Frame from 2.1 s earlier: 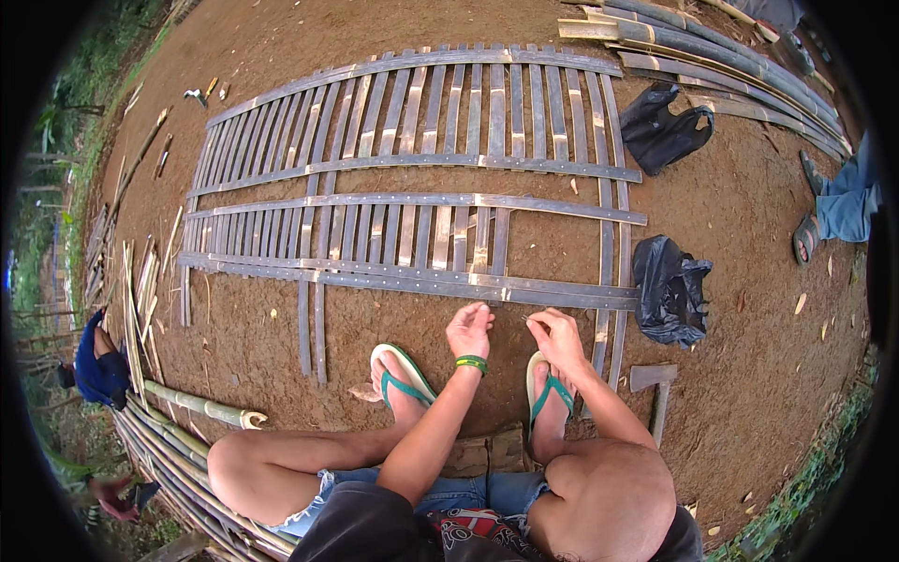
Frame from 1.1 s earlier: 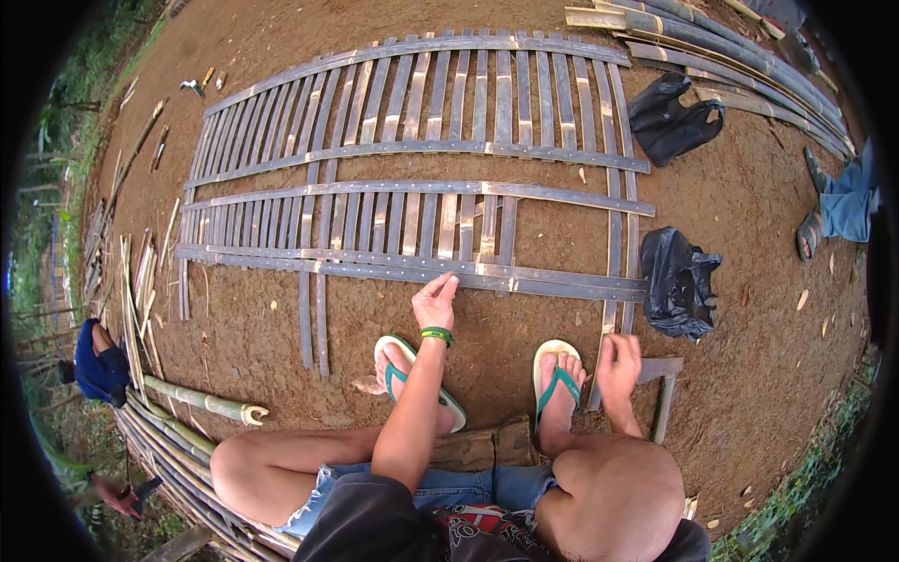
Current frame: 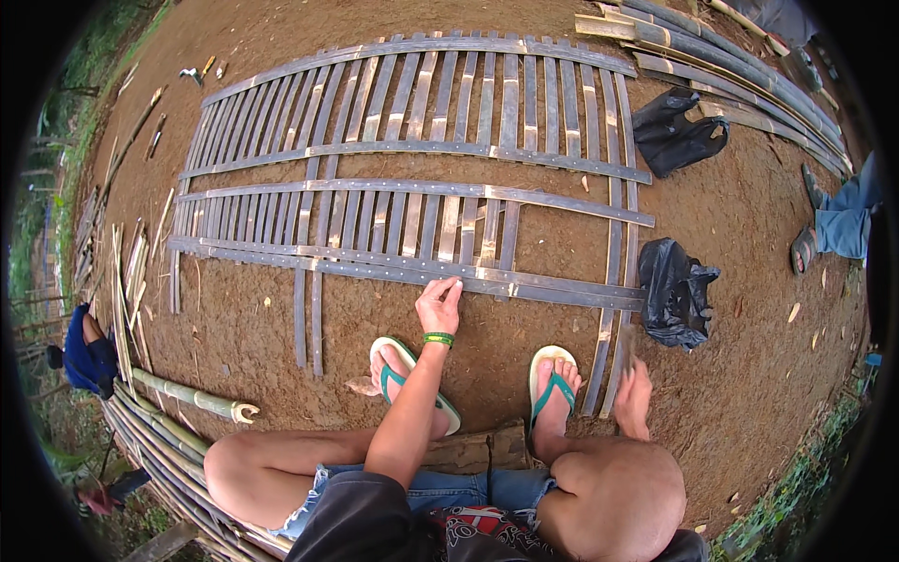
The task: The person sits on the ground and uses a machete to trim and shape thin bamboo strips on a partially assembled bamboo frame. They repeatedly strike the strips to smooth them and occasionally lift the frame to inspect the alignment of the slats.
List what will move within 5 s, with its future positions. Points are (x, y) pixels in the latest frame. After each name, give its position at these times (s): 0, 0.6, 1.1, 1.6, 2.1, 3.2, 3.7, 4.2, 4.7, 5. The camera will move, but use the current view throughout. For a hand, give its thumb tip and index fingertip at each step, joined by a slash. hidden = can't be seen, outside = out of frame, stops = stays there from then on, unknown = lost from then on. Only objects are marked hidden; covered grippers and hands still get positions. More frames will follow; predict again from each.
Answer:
hatchet with wooden handle: (628, 358) (495, 289) (486, 286) (487, 279) (496, 285) (502, 284) (484, 288) (482, 291) (488, 274) (473, 282)
left hand: (457, 284)/(455, 278) (462, 285)/(459, 280) (466, 287)/(463, 282) (465, 289)/(462, 282) (446, 264)/(426, 236) stops
right hand: (626, 369)/(628, 357) (496, 306)/(503, 281) (491, 303)/(497, 280) (489, 299)/(495, 275) (495, 306)/(496, 278) (500, 308)/(512, 296) (492, 306)/(505, 292) (482, 304)/(492, 282) (490, 297)/(500, 277) (480, 300)/(489, 284)

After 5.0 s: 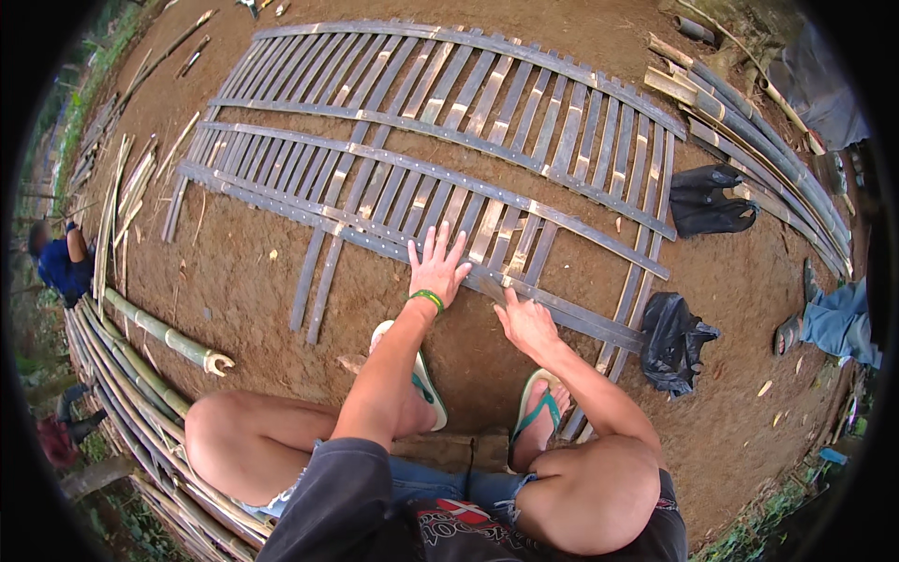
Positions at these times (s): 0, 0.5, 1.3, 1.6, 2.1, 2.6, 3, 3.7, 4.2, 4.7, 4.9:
bamboo slat fence panel: (428, 149) (428, 149) (428, 149) (436, 157) (438, 154) (444, 153) (462, 155) (522, 44) (455, 9) (478, 4) (477, 2)
hatchet with wooden handle: (497, 289) (573, 324) (628, 422) stops
left hand: (465, 272)/(460, 239) (467, 269)/(456, 234) (511, 314)/(509, 274) (506, 316)/(511, 277) (505, 318)/(511, 278) (510, 323)/(520, 278) (513, 334)/(528, 278) (690, 70)/(648, 39) (720, 26)/outside outside (677, 7)/outside
right hand: (497, 309)/(509, 295) (561, 342)/(570, 332) (529, 350)/(534, 336) (515, 331)/(522, 332) (543, 342)/(547, 338) (585, 410)/(632, 387) (626, 458)/(666, 406) unknown

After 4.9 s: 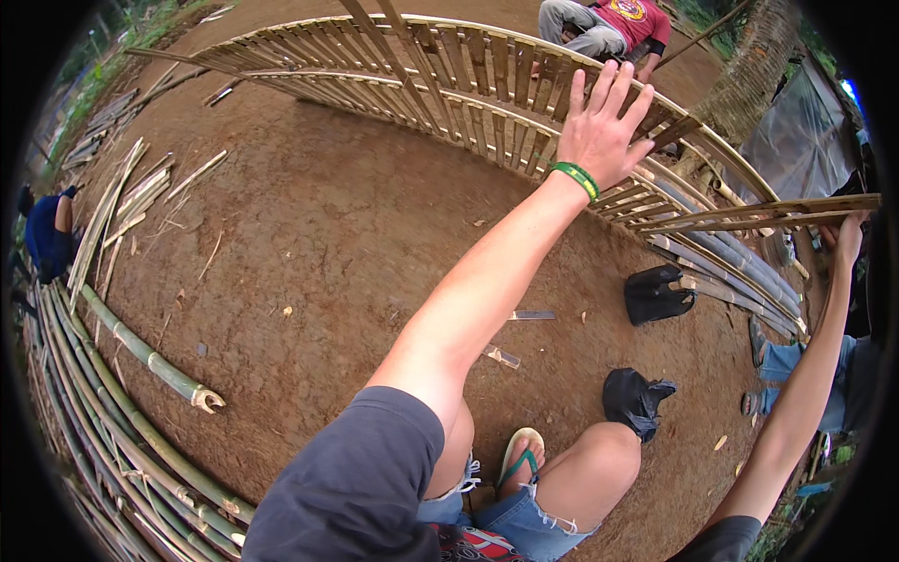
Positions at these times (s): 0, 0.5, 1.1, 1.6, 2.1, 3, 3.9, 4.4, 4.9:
left hand: (649, 143)/(648, 87) (465, 162)/(453, 113) (435, 203)/(430, 171) (397, 209)/(386, 195) (401, 209)/(391, 193) (403, 206)/(394, 190) stops
right hand: (858, 205)/(839, 208) (852, 200)/(837, 210) (846, 206)/(830, 219) (854, 209)/(838, 225) (857, 215)/(840, 235) (854, 219)/(839, 239) (854, 224)/(841, 245) stops

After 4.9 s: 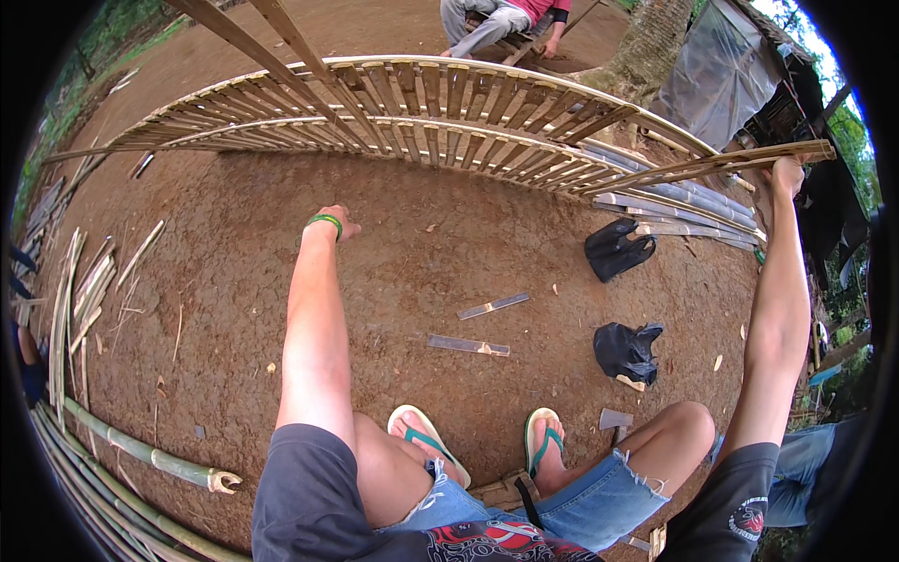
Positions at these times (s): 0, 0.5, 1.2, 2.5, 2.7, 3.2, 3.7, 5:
bamboo slat fence panel: (433, 125) (432, 124) (428, 124) (430, 126) (431, 126) (429, 127) (432, 128) (450, 130)
left hand: (357, 231)/(344, 213) (357, 231)/(344, 213) (359, 229)/(345, 213) (361, 229)/(346, 214) (361, 230)/(346, 214) (358, 230)/(345, 213) (359, 230)/(345, 213) (469, 224)/(482, 189)

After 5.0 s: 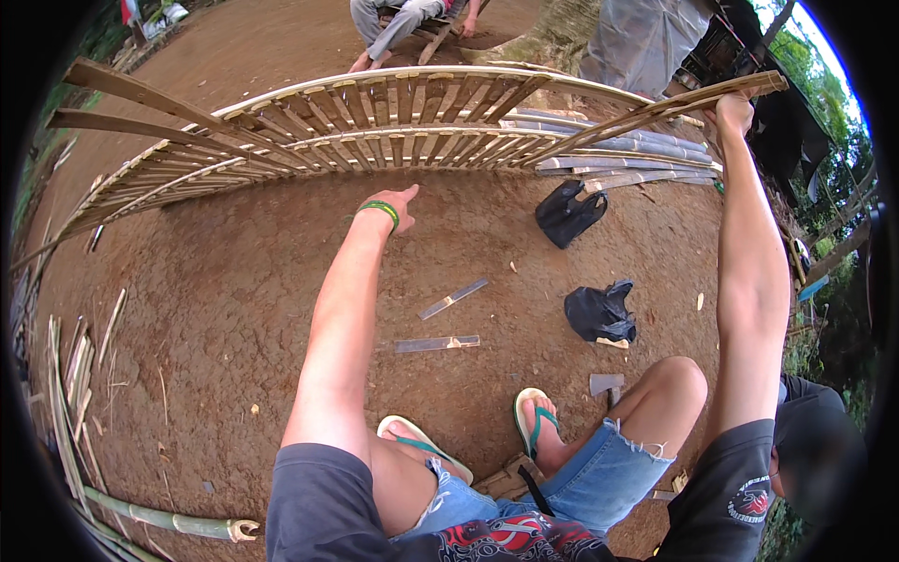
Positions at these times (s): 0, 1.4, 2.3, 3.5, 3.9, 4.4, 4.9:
bamboo slat fence panel: (372, 133) (353, 139) (347, 140) (416, 150) (464, 192) (416, 256) (396, 269)
left hand: (409, 224)/(415, 184) (343, 237)/(333, 223) (307, 251)/(299, 243) (222, 236)/(228, 235) (157, 312)/(188, 280) (200, 373)/(220, 350) (266, 471)/(276, 453)
right hand: (741, 76)/(720, 97) (728, 92)/(717, 106) (740, 100)/(727, 116) (711, 147)/(708, 153) (737, 257)/(685, 233) (642, 370)/(653, 338) (603, 408)/(613, 375)

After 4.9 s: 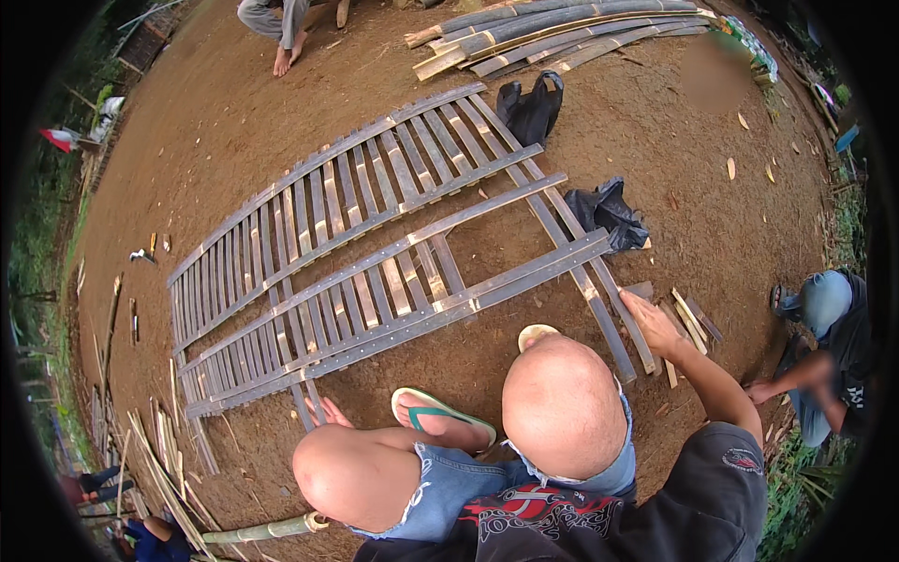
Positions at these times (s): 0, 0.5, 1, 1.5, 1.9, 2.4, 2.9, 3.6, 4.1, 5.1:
short bamboo slat: hidden (694, 312) (681, 300) (656, 243) (499, 276) (474, 263) (458, 251) (459, 264) (459, 257) (461, 257)
left hand: (322, 463)/(329, 444) (333, 445)/(341, 430) (255, 331)/(267, 329) (361, 324)/(361, 306) (464, 331)/(449, 298) (452, 333)/(447, 305) (452, 333)/(447, 303) stops
right hand: (621, 330)/(621, 292) (622, 325)/(605, 296) (673, 321)/(698, 316) (656, 285)/(661, 267) (515, 296)/(509, 285) (484, 275)/(478, 267) (467, 270)/(466, 261) (473, 285)/(478, 289) (450, 217)/(444, 219) (457, 264)/(474, 255)

